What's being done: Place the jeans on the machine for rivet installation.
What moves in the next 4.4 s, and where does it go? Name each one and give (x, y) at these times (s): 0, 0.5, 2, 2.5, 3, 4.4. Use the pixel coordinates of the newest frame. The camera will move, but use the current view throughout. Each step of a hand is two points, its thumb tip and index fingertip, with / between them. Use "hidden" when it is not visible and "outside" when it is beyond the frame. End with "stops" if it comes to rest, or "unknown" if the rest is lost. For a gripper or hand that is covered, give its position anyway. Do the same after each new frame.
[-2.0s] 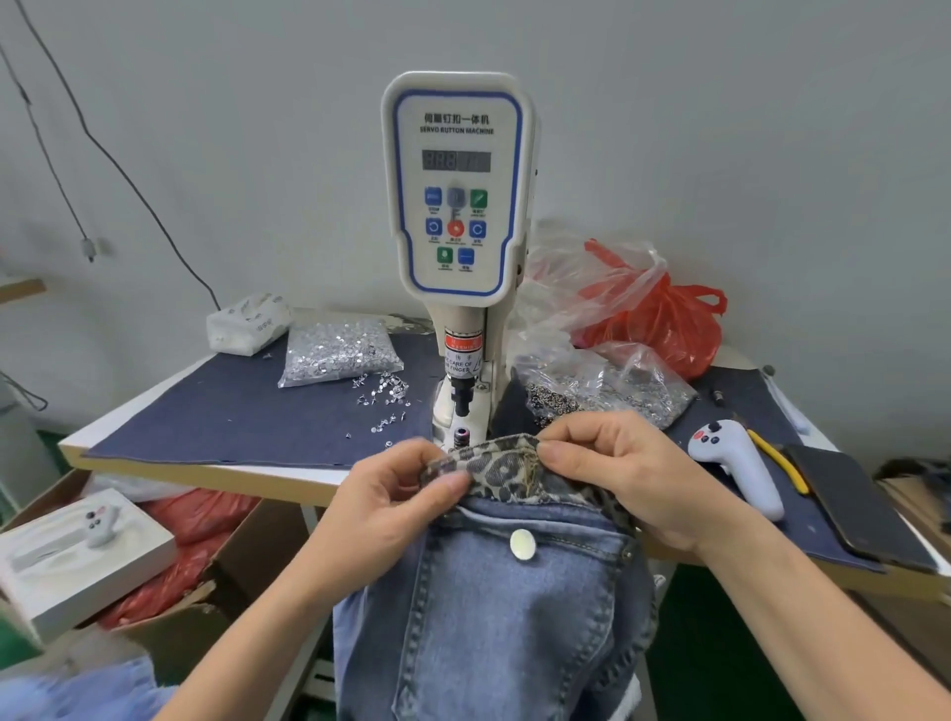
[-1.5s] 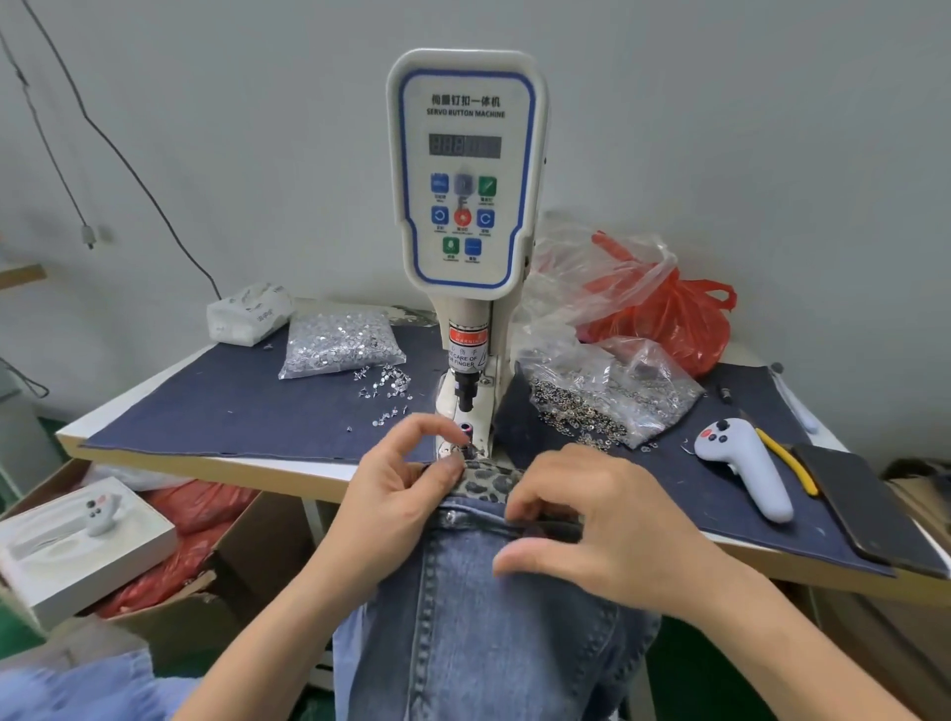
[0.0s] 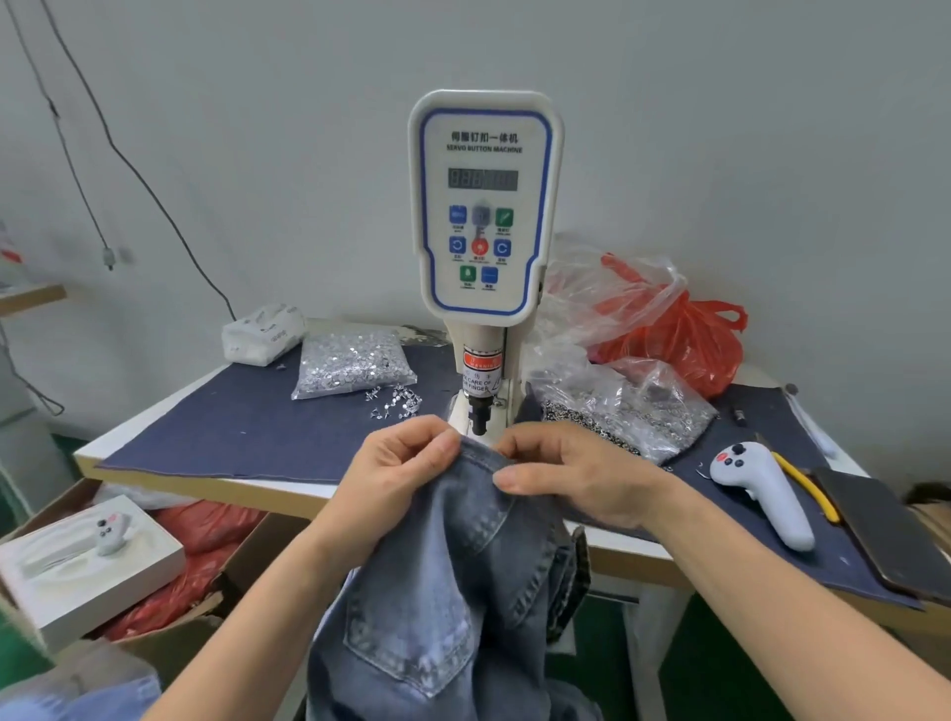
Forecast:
blue denim jeans: (446, 595) (478, 608) (488, 578) (487, 582) (487, 584) (491, 591)
small metal rivet cap: hidden hidden (582, 430) (506, 436) (504, 433) (479, 438)
left hand: (466, 438)/(469, 465) (489, 487)/(495, 507) (460, 515)/(469, 530) (461, 518)/(468, 535) (460, 517)/(471, 533) (464, 526)/(474, 542)
right hand: (491, 481)/(489, 479) (502, 517)/(503, 531) (584, 438)/(577, 442) (509, 443)/(507, 435) (506, 439)/(500, 433) (475, 446)/(483, 435)

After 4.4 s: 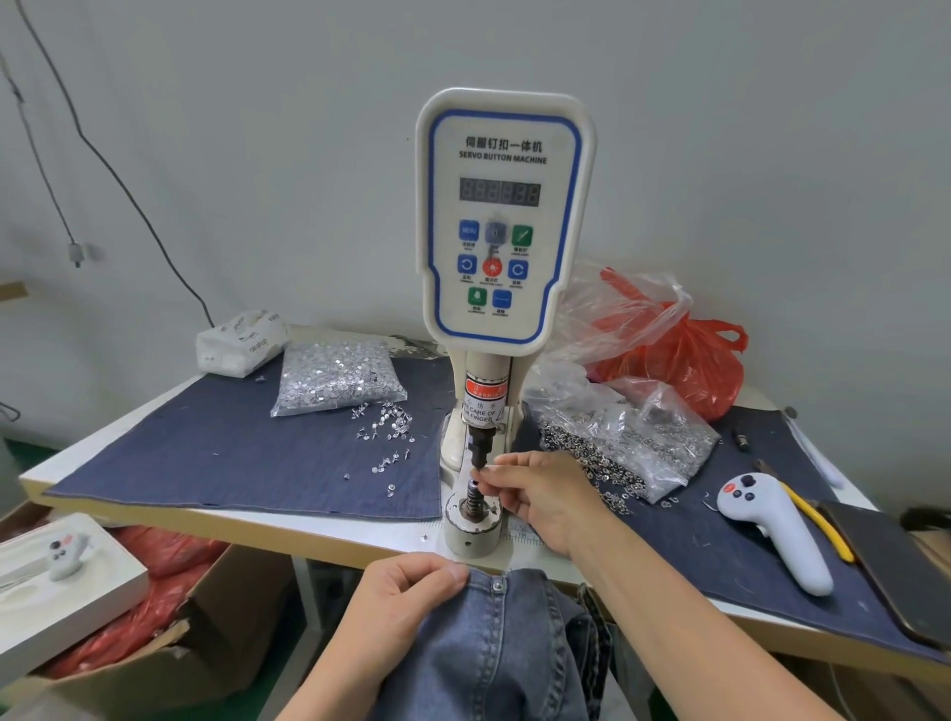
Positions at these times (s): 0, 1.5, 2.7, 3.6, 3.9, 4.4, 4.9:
blue denim jeans: (493, 651) (485, 622) (490, 618) (484, 632) stops
small silver rivet tack: hidden hidden (400, 428) (473, 470) (479, 472) (483, 478) (479, 484)
left hand: (463, 574)/(475, 592) (408, 471)/(415, 486) (394, 431)/(397, 431) (472, 477)/(470, 473) (478, 474)/(475, 471) (484, 480)/(482, 481) (469, 468)/(477, 469)
right hand: (475, 479)/(483, 465) (483, 521)/(485, 537) stops

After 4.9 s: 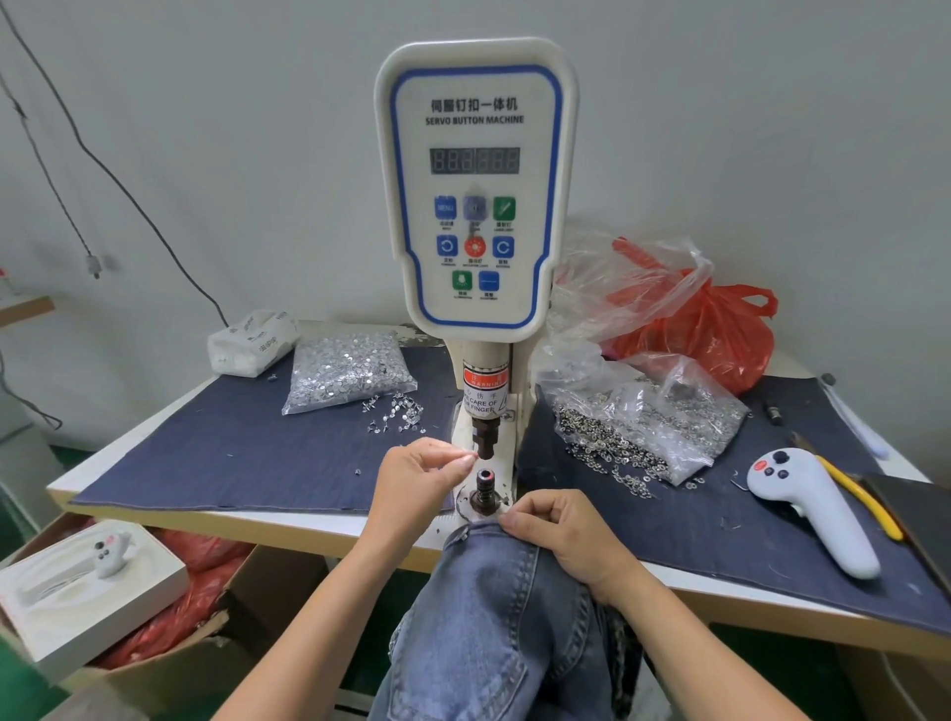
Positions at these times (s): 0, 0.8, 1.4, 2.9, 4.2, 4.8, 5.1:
blue denim jeans: (501, 632) (500, 638) (494, 625) (488, 580) (495, 593) stops
left hand: (476, 460)/(484, 461) (485, 525)/(477, 539) (499, 538)/(501, 541) (453, 465)/(441, 504) (454, 470)/(445, 514) (451, 476)/(434, 515) (452, 476)/(436, 517)
right hand: (495, 519)/(499, 533) (506, 554)/(518, 558) (509, 561)/(503, 544) (498, 474)/(500, 492) (511, 479)/(502, 487) stops

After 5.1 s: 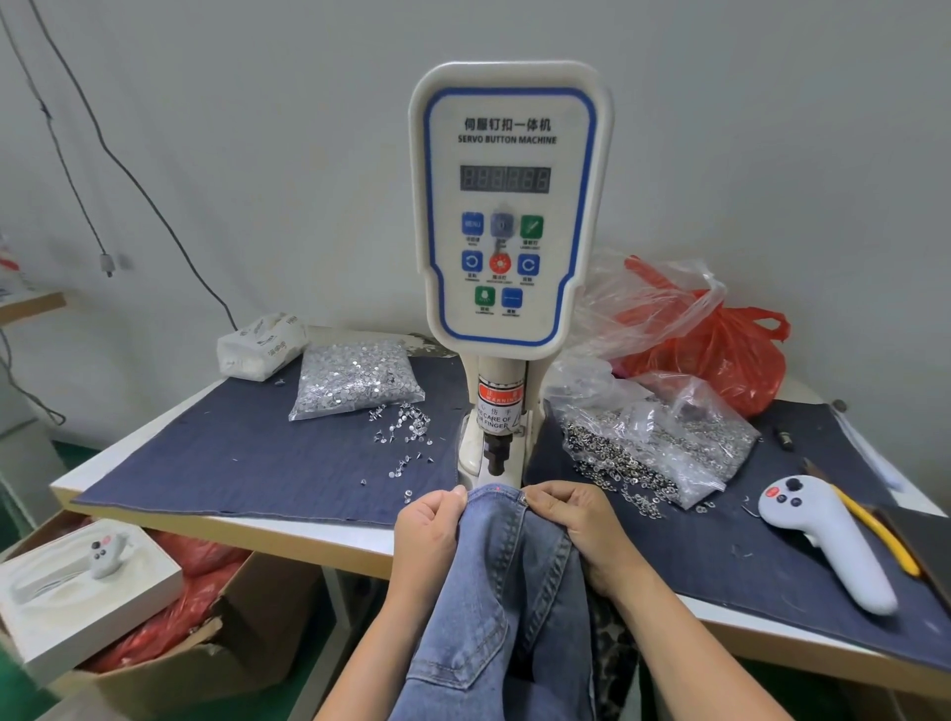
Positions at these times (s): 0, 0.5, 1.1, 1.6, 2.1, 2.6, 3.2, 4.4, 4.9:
blue denim jeans: (502, 610) (502, 608) (517, 632) (552, 651) (548, 651) (548, 657) (541, 661) (533, 663) (530, 664)
small metal rivet cap: hidden hidden hidden hidden hidden (600, 445) (529, 469) (494, 476) (496, 475)
left hand: (459, 491)/(443, 533) (458, 492)/(443, 532) (482, 502)/(482, 540) (536, 557)/(531, 586) (532, 558)/(525, 587) (530, 564)/(519, 595) (528, 568)/(520, 596) (522, 573)/(515, 600) (522, 573)/(512, 601)
right hand: (522, 496)/(511, 504) (524, 497)/(514, 501) (540, 518)/(530, 521) (595, 504)/(588, 509) (607, 477)/(610, 484) (605, 452)/(597, 460) (527, 470)/(524, 471) (494, 485)/(498, 476) (500, 482)/(497, 471)

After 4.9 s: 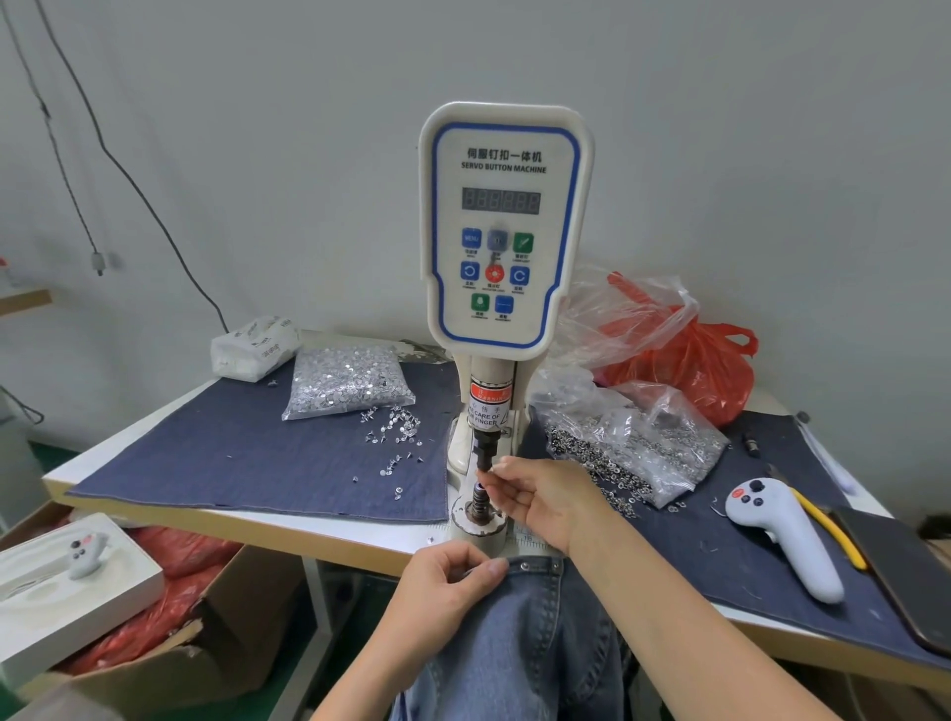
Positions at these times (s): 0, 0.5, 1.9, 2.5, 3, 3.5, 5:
blue denim jeans: (513, 645) (514, 646) (524, 607) (523, 599) (525, 617) (525, 621) (506, 621)
small silver rivet tack: hidden hidden hidden hidden (465, 462) (485, 478) (483, 486)
left hand: (507, 561)/(497, 588) (507, 564)/(498, 587) (424, 464)/(425, 480) (413, 446)/(421, 450) (461, 459)/(460, 460) (484, 477)/(484, 478) (482, 514)/(479, 543)
right hand: (488, 478)/(485, 468) (488, 476)/(487, 464) (504, 526)/(517, 548) (506, 529)/(516, 550) (507, 528)/(517, 550) (506, 527)/(519, 547) (511, 552)/(515, 565)

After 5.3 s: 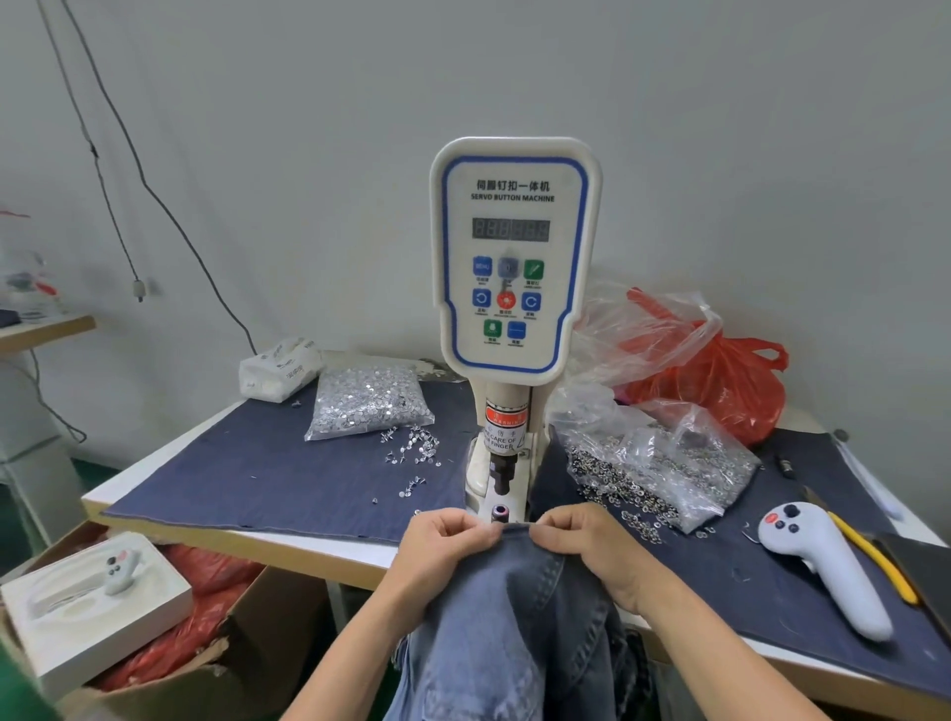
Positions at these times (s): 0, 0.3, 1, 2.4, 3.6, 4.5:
blue denim jeans: (513, 629) (515, 614) (516, 618) (511, 619) (580, 684) (542, 666)
left hand: (502, 523)/(492, 550) (501, 492)/(490, 520) (478, 507)/(466, 540) (475, 509)/(467, 541) (591, 603)/(591, 616) (563, 590)/(550, 608)
right hand: (521, 534)/(533, 553) (521, 509)/(525, 533) (516, 509)/(523, 537) (521, 510)/(527, 535) (602, 611)/(601, 619) (558, 614)/(555, 603)

